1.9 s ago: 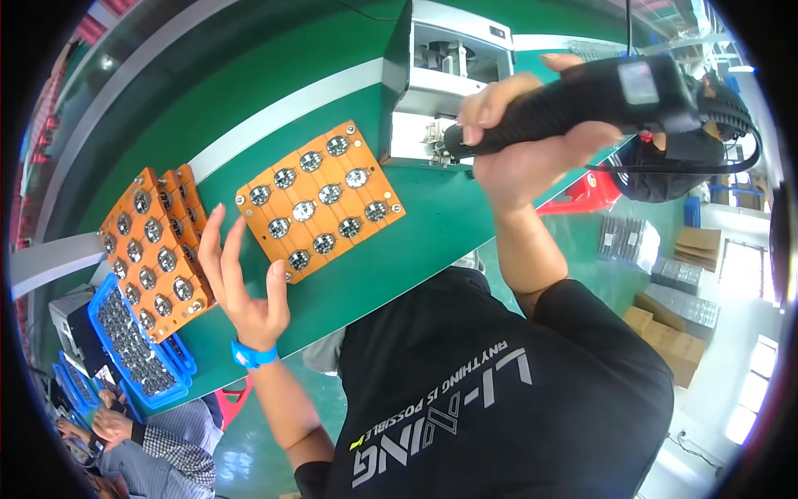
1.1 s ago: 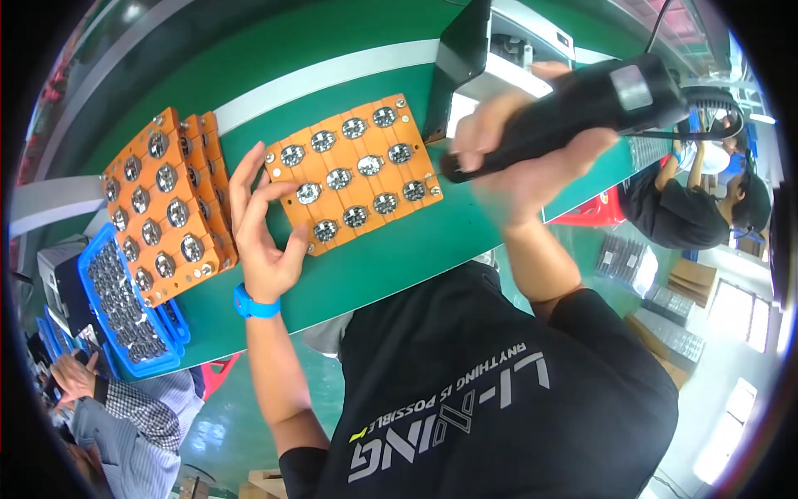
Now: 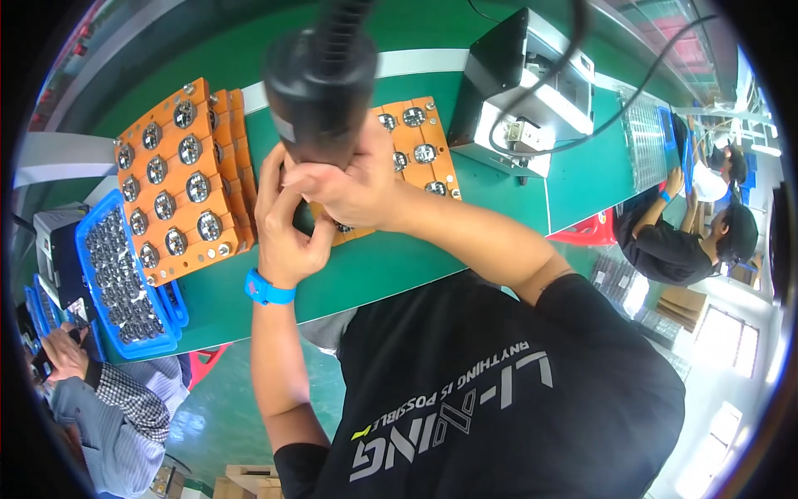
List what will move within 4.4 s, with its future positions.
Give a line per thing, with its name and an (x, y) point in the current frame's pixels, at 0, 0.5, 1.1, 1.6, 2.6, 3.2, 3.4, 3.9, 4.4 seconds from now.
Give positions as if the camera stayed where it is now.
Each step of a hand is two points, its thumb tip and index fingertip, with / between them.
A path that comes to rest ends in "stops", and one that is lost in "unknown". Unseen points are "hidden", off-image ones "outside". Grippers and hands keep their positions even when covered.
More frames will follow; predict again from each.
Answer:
black electric screwdriver: (320, 106) (445, 41) (685, 181) (688, 145) (536, 43) (513, 42) (509, 32) (575, 53) (674, 141)
orange tray of round circuit parts: (374, 168) (426, 138) (511, 114) (490, 113) (397, 143) (389, 147) (388, 146) (404, 143) (436, 151)
left hand: (316, 215)/(318, 176) (342, 194)/(329, 156) (446, 137)/(416, 138) (442, 101)/(442, 70) (414, 145)/(415, 103) (409, 148)/(409, 106) (410, 147)/(408, 106) (423, 148)/(422, 104) (438, 166)/(441, 119)
right hand: (280, 185)/(287, 106) (457, 103)/(421, 14) (681, 208)/(675, 143) (700, 177)/(660, 99) (510, 46)/(520, 13) (482, 38)/(502, 15) (467, 32)/(484, 13) (554, 58)/(560, 15) (692, 177)/(655, 96)

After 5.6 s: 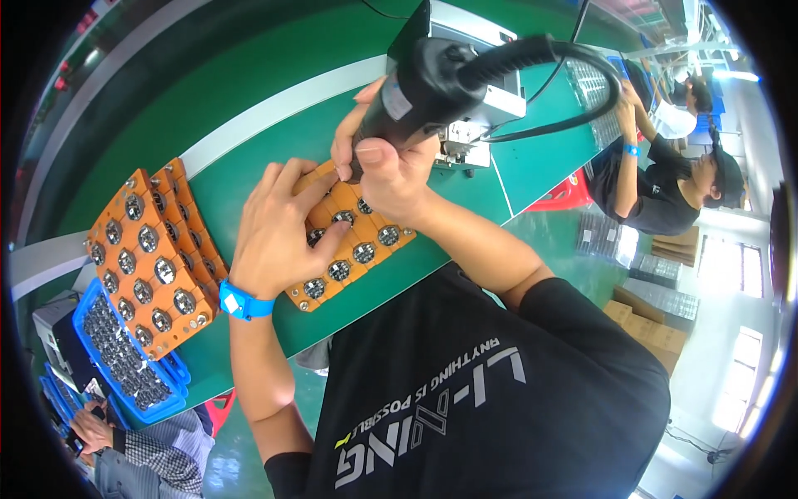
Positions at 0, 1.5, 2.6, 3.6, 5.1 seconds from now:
black electric screwdriver: (409, 105) (420, 129) (375, 87) (452, 119) hidden
left hand: (339, 226)/(336, 178) (319, 228)/(314, 199) (324, 225)/(322, 197) (316, 232)/(312, 200) (311, 239)/(308, 204)
right hand: (363, 142)/(363, 93) (442, 189)/(370, 90) (368, 151)/(339, 63) (469, 183)/(386, 89) unknown

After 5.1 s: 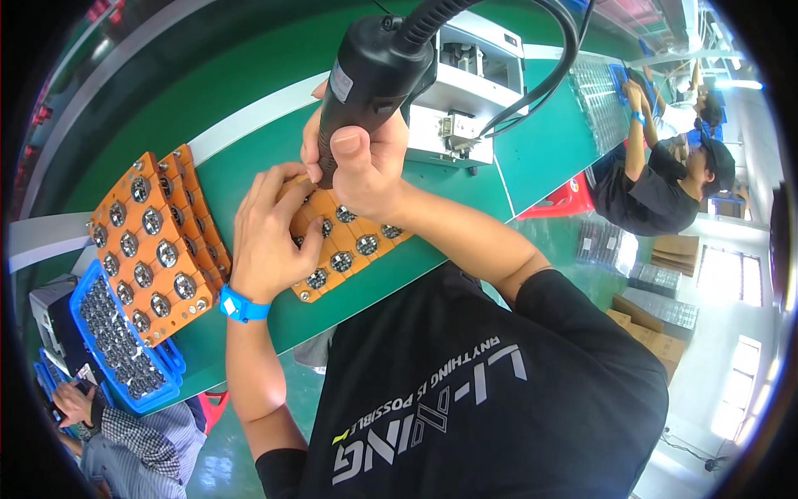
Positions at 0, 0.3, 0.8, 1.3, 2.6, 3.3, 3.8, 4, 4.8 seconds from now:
black electric screwdriver: hidden (352, 84) (330, 83) (628, 116) (331, 138) (297, 100) (591, 113) (578, 105) (334, 124)
orange tray of round circuit parts: (334, 221) (332, 219) (342, 219) (349, 210) (320, 229) (328, 224) (342, 212) (342, 212) (321, 231)
left hand: (314, 221)/(313, 185) (313, 220)/(311, 186) (311, 219)/(300, 179) (306, 200)/(305, 192) (287, 214)/(284, 205) (292, 211)/(291, 201) (297, 207)/(297, 190) (292, 212)/(294, 190) (276, 238)/(276, 209)

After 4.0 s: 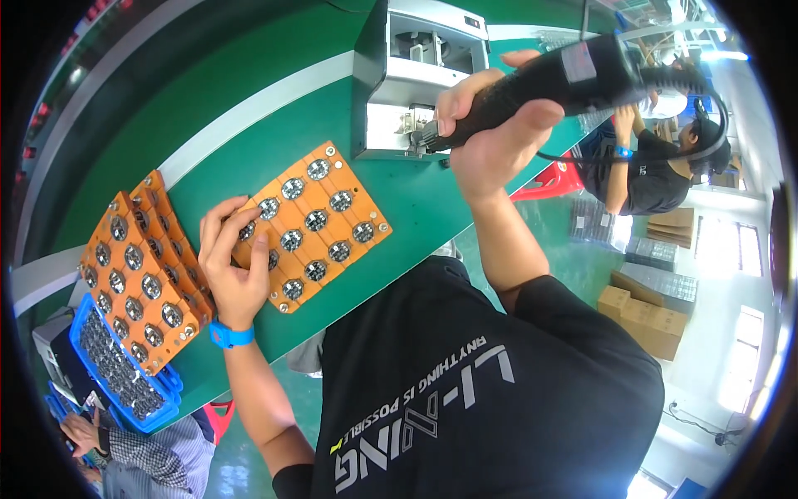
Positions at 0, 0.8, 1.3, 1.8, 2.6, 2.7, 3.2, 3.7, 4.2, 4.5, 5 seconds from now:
black electric screwdriver: (539, 90) (258, 158) (246, 164) (234, 169) (205, 138) (226, 130) (562, 103) (458, 138) (205, 232) (201, 240) (168, 212)
orange tray of round circuit parts: (304, 230) (285, 251) (286, 249) (285, 250) (294, 252) (300, 248) (308, 233) (297, 247) (287, 262) (281, 272) (285, 269)
left hand: (256, 235)/(255, 213) (244, 262)/(240, 234) (245, 261)/(242, 231) (245, 262)/(240, 233) (250, 263)/(231, 233) (244, 261)/(223, 236) (241, 246)/(241, 239) (239, 256)/(236, 249) unknown
right hand: (573, 121)/(501, 52) (253, 223)/(226, 148) (243, 236)/(218, 158) (225, 244)/(206, 168) (185, 206)/(196, 161) (205, 200)/(217, 146) (613, 150)/(523, 52) (534, 188)/(394, 81) (215, 304)/(179, 200) (211, 316)/(178, 211) (166, 278)/(159, 214)

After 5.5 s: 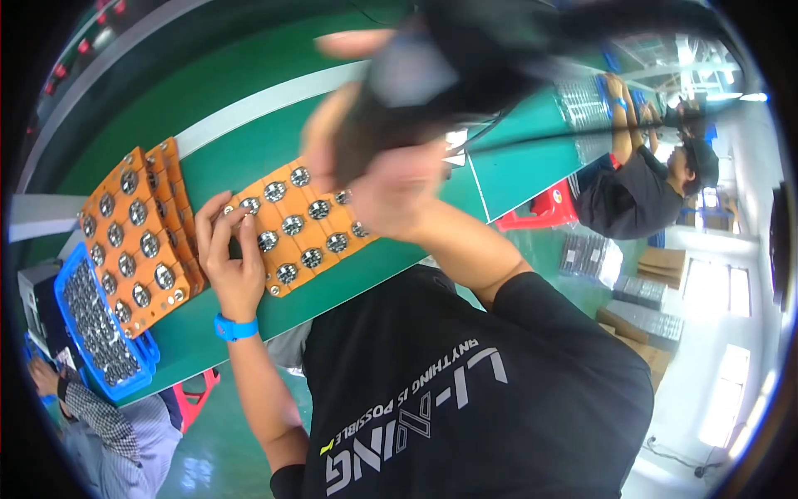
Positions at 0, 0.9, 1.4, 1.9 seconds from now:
black electric screwdriver: (418, 90) (424, 132) (205, 161) (185, 154)
orange tray of round circuit parts: (305, 217) (299, 225) (282, 239) (285, 238)
left hand: (246, 219)/(246, 211) (241, 242)/(234, 218) (233, 258)/(223, 227) (239, 268)/(211, 224)
right hand: (425, 173)/(344, 50) (475, 192)/(352, 81) (201, 217)/(188, 153) (168, 219)/(172, 171)

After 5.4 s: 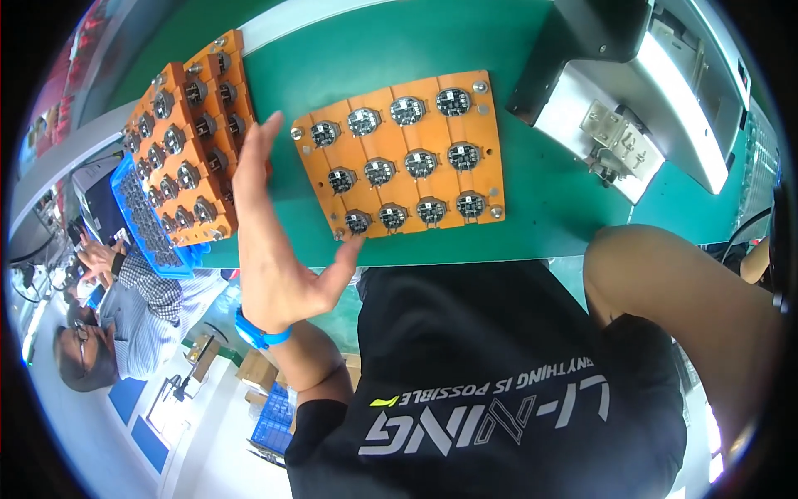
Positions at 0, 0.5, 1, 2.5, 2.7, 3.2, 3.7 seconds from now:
orange tray of round circuit parts: (400, 156) (379, 180) (341, 82) hidden hidden hidden hidden
left hand: (350, 238)/(254, 132) (383, 239)/(375, 108) (368, 170)/(284, 2) (169, 200)/(84, 228) (173, 189)/(85, 217) (170, 169)/(81, 203) (177, 167)/(86, 189)

